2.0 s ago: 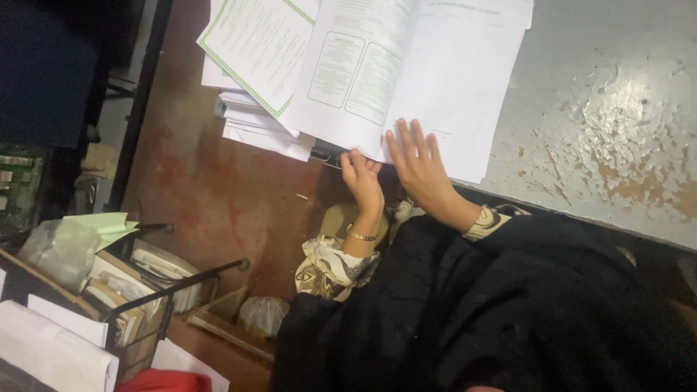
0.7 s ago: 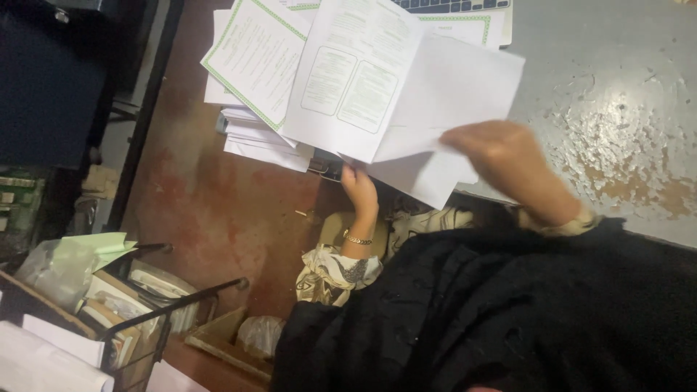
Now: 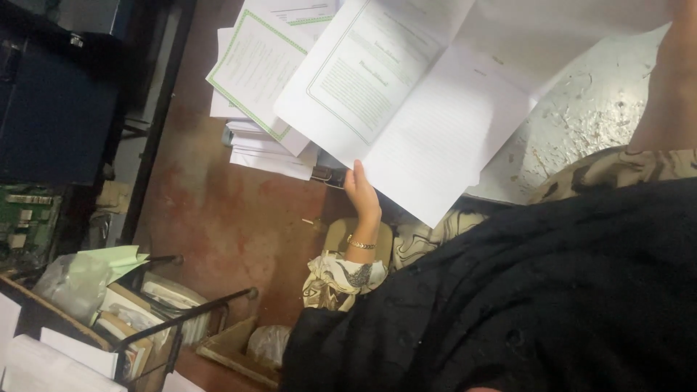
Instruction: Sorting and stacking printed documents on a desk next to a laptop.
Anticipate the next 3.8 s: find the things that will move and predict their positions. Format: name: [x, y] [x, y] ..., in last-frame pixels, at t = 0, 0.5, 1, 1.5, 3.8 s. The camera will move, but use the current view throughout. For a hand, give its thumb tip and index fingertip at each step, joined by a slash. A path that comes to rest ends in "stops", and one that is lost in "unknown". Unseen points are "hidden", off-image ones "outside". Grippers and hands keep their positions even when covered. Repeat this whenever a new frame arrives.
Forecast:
green-bordered printed booklet: [419, 93] [413, 94] [414, 112] [489, 139] [620, 124]
green-bordered printed booklet: [465, 34] [465, 34] [465, 34] [465, 34] [430, 84]
left hand: [357, 163]/[366, 175] [356, 163]/[361, 181] [367, 170]/[369, 176] [421, 194]/[436, 178] [419, 180]/[413, 160]

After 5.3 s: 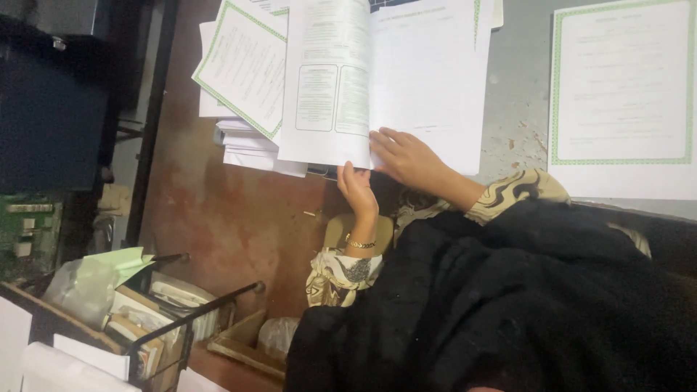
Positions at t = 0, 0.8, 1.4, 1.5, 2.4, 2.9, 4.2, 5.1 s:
green-bordered printed booklet: [376, 82] [376, 81] [375, 80] [377, 82] [380, 92] [383, 90] [397, 101] [432, 109]
left hand: [348, 160]/[343, 151] [358, 159]/[337, 155] [371, 163]/[378, 175] [370, 165]/[376, 176] [372, 153]/[372, 155] [366, 155]/[373, 159] [351, 157]/[353, 168] [400, 163]/[392, 151]
right hand: [374, 167]/[367, 142] [373, 166]/[368, 142] [372, 163]/[368, 137] [376, 161]/[371, 136] [375, 168]/[367, 144] [462, 152]/[448, 140] [553, 60]/[558, 32] [484, 195]/[476, 202]

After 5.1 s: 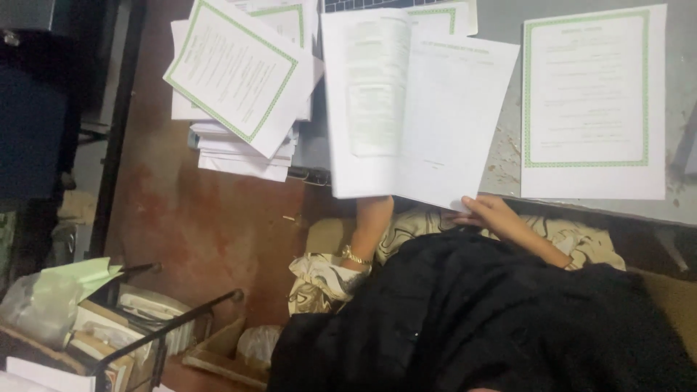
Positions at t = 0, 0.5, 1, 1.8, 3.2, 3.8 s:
green-bordered printed booklet: [412, 111] [449, 114] [589, 76] [591, 96] [591, 96] hidden
green-bordered printed booklet: [441, 22] [441, 22] [441, 22] [402, 93] [586, 85] [586, 85]
left hand: [381, 165]/[373, 153] [421, 197]/[396, 155] [407, 183]/[386, 146] [402, 179]/[384, 155] [399, 180]/[385, 159] [374, 167]/[361, 139]
right hand: [463, 196]/[455, 202] [484, 151]/[487, 132] [638, 139]/[680, 112] [438, 116]/[459, 88] [437, 73]/[449, 48] [407, 115]/[386, 102]

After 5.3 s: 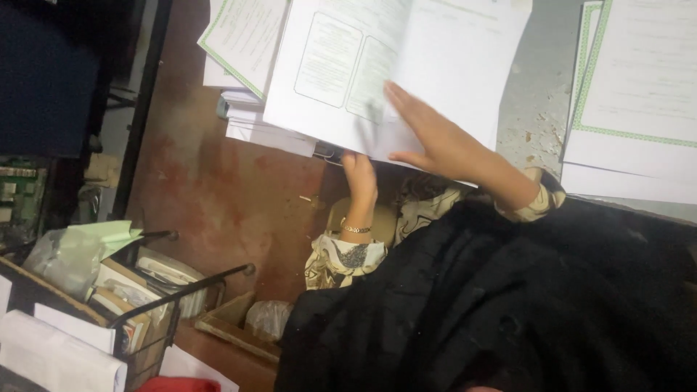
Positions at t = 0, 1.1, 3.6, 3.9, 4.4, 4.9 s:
green-bordered printed booklet: [397, 71] [400, 78] [405, 77] [405, 79] [426, 88] [464, 97]
left hand: [361, 139]/[362, 128] [369, 148]/[373, 142] [351, 137]/[353, 161] [341, 143]/[347, 135] [395, 152]/[386, 132] [390, 140]/[371, 112]
right hand: [390, 161]/[389, 95] [403, 160]/[398, 132] outside [474, 168]/[453, 145] [472, 183]/[472, 147] [469, 186]/[470, 138]

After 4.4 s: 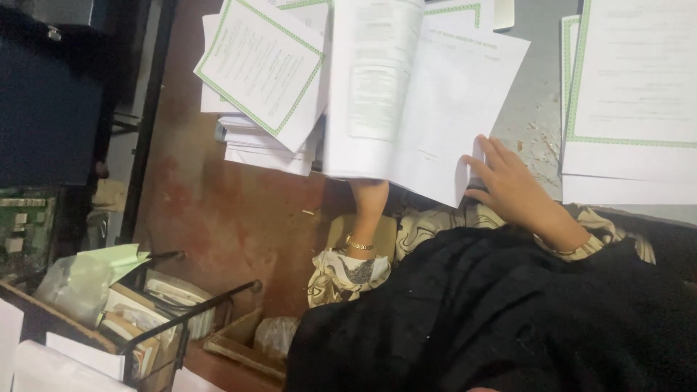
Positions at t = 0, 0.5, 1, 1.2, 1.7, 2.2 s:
green-bordered printed booklet: [414, 103] [451, 112] [463, 104] [480, 108] [558, 97] [643, 85]
left hand: [388, 167]/[378, 148] [381, 156]/[361, 130] [401, 165]/[395, 152] [423, 176]/[416, 154] [426, 182]/[419, 155] [420, 186]/[415, 161]
right hand: [466, 193]/[463, 158] [462, 198]/[459, 151] [537, 137]/[504, 160] [535, 140]/[528, 134] unknown

